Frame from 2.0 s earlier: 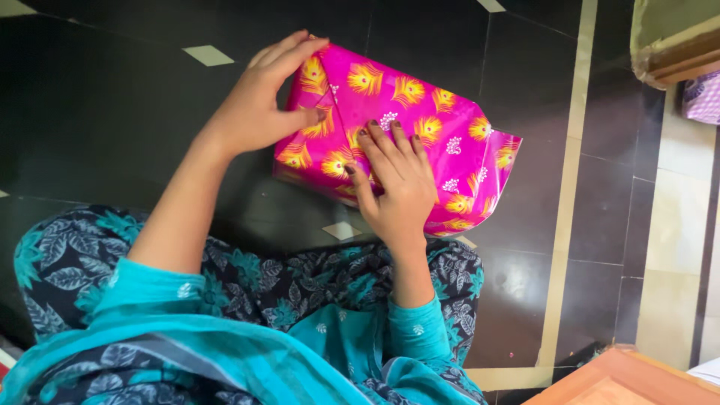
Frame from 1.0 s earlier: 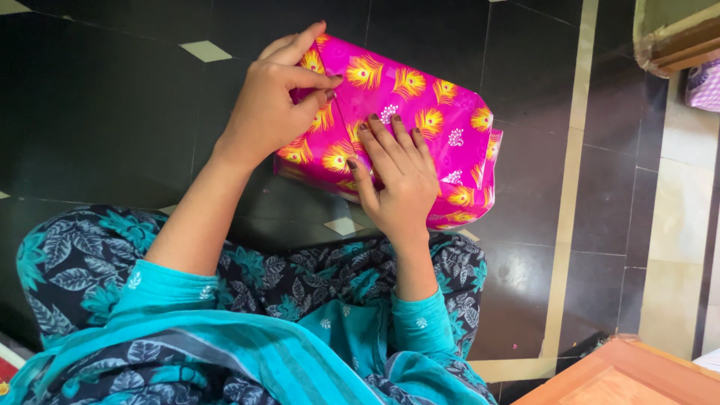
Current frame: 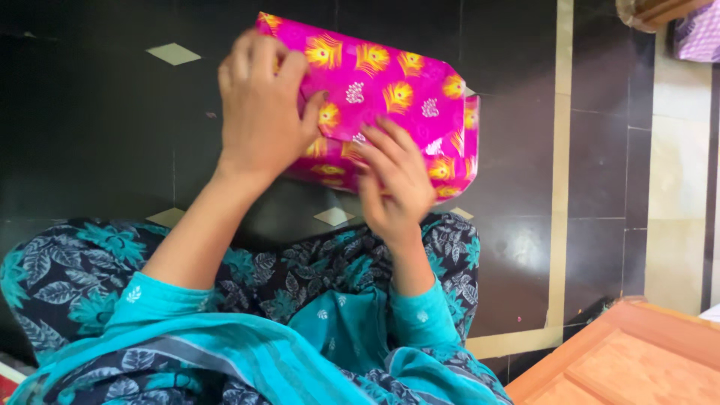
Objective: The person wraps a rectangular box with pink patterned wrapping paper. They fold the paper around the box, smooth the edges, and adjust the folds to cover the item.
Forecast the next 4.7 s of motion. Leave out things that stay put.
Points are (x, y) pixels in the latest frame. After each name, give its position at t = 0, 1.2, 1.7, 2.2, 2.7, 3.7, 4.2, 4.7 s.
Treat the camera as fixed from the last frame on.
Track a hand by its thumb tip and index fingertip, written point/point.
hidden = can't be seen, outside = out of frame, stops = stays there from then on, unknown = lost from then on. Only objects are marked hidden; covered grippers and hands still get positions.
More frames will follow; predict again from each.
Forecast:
green casserole box: hidden (336, 101) (339, 115) (346, 127) (338, 116) (350, 127) stops
pink patterned wrapping paper: (362, 107) (302, 156) (321, 174) (323, 185) (328, 156) (213, 182) (252, 195) (320, 189)
left hand: (321, 96)/(304, 64) (215, 93)/(219, 63) (208, 116)/(219, 82) (266, 176)/(268, 112) (261, 150)/(266, 137) (314, 210)/(316, 191) (317, 252)/(328, 198) (307, 192)/(319, 181)
right hand: (363, 164)/(363, 146) (432, 144)/(419, 126) (441, 170)/(444, 130) (389, 187)/(396, 136) (401, 160)/(400, 147) (435, 179)/(408, 139) (400, 170)/(379, 140) (405, 174)/(376, 149)

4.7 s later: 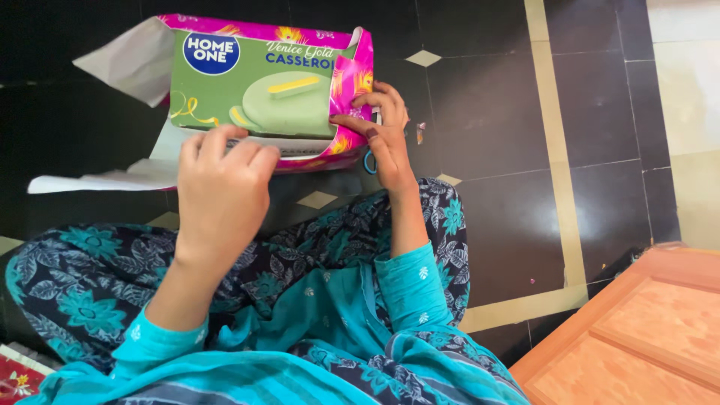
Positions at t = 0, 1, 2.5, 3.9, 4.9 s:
pink patterned wrapping paper: (281, 164) (210, 174) (237, 115) (212, 111) (218, 112)
left hand: (262, 166)/(272, 154) (341, 137)/(356, 114) (74, 61)/(81, 52) (345, 152)/(338, 82) (350, 109)/(355, 90)
right hand: (369, 136)/(340, 118) (345, 155)/(348, 119) (371, 117)/(364, 116) (395, 112)/(389, 94) (397, 108)/(379, 98)

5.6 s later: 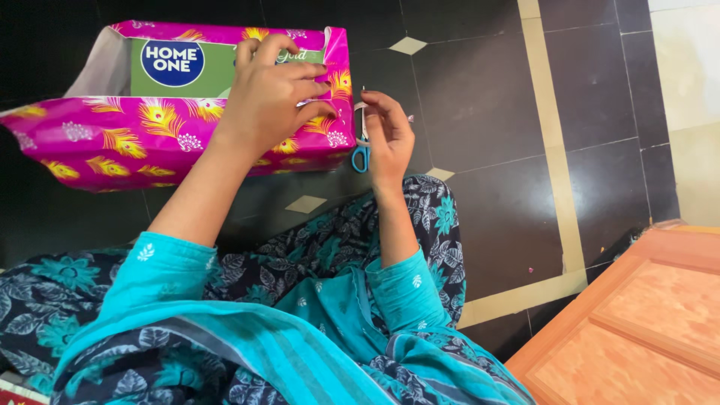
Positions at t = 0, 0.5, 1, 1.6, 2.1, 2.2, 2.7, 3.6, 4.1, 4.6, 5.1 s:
pink patterned wrapping paper: (197, 137) (194, 133) (193, 133) (178, 143) (169, 133) (169, 134) (166, 132) (249, 154) (140, 193) (204, 185) (204, 147)
left hand: (330, 109)/(318, 91) (326, 60)/(320, 31) (318, 57)/(330, 47) (339, 35)/(323, 39) (327, 33)/(329, 21) (334, 19)/(335, 17) (325, 41)/(327, 33) (307, 69)/(334, 47) (311, 169)/(298, 138) (96, 209)/(97, 200) (87, 89)/(58, 66)
right hand: (369, 110)/(366, 95) (343, 125)/(344, 109) (340, 125)/(343, 105) (337, 129)/(341, 110) (341, 127)/(340, 108) (341, 127)/(340, 108) (342, 127)/(340, 108) (383, 97)/(375, 71) (397, 89)/(388, 62) (372, 114)/(373, 77) (338, 116)/(349, 112)

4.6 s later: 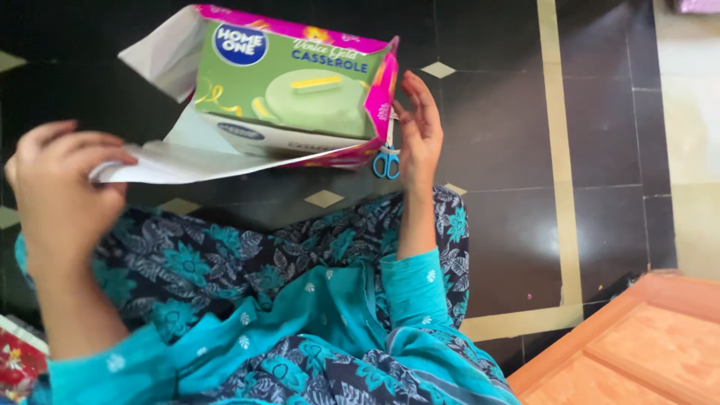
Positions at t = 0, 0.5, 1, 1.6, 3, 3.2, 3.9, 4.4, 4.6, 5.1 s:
pink patterned wrapping paper: (231, 160) (242, 122) (241, 132) (265, 136) (241, 103) (247, 105) (252, 103) (265, 107) stops
left hand: (122, 167)/(126, 157) (135, 49)/(113, 22) (139, 25)/(132, 17) (203, 36)/(204, 30) (95, 35)/(65, 24) (81, 22)/(38, 11) (178, 101)/(188, 89) (183, 90)/(192, 90) (179, 82)/(192, 75) (171, 65)/(181, 50)
right hand: (403, 117)/(409, 84) (370, 114)/(382, 112) (393, 120)/(426, 97) (376, 134)/(408, 97) (377, 109)/(388, 106) (381, 105)/(389, 98) (379, 106)/(385, 96) (382, 108)/(392, 94) stops

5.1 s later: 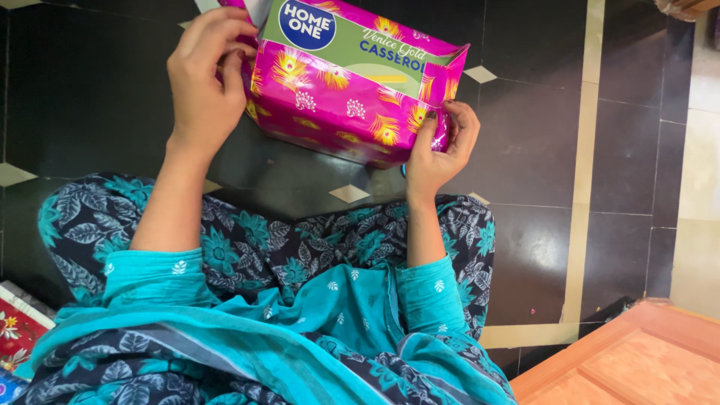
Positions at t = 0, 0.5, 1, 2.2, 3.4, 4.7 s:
pink patterned wrapping paper: (328, 104) (307, 102) (306, 129) (419, 136) (362, 146) (366, 134)
left hand: (233, 48)/(248, 34) (386, 185)/(398, 144) (402, 170)/(421, 131) (430, 110)/(454, 66) (430, 42)/(442, 45) (388, 99)/(413, 83)
right hand: (433, 118)/(448, 106) (434, 119)/(450, 106) (443, 128)/(440, 113) (437, 121)/(437, 97) (429, 116)/(438, 93) (412, 118)/(428, 89)

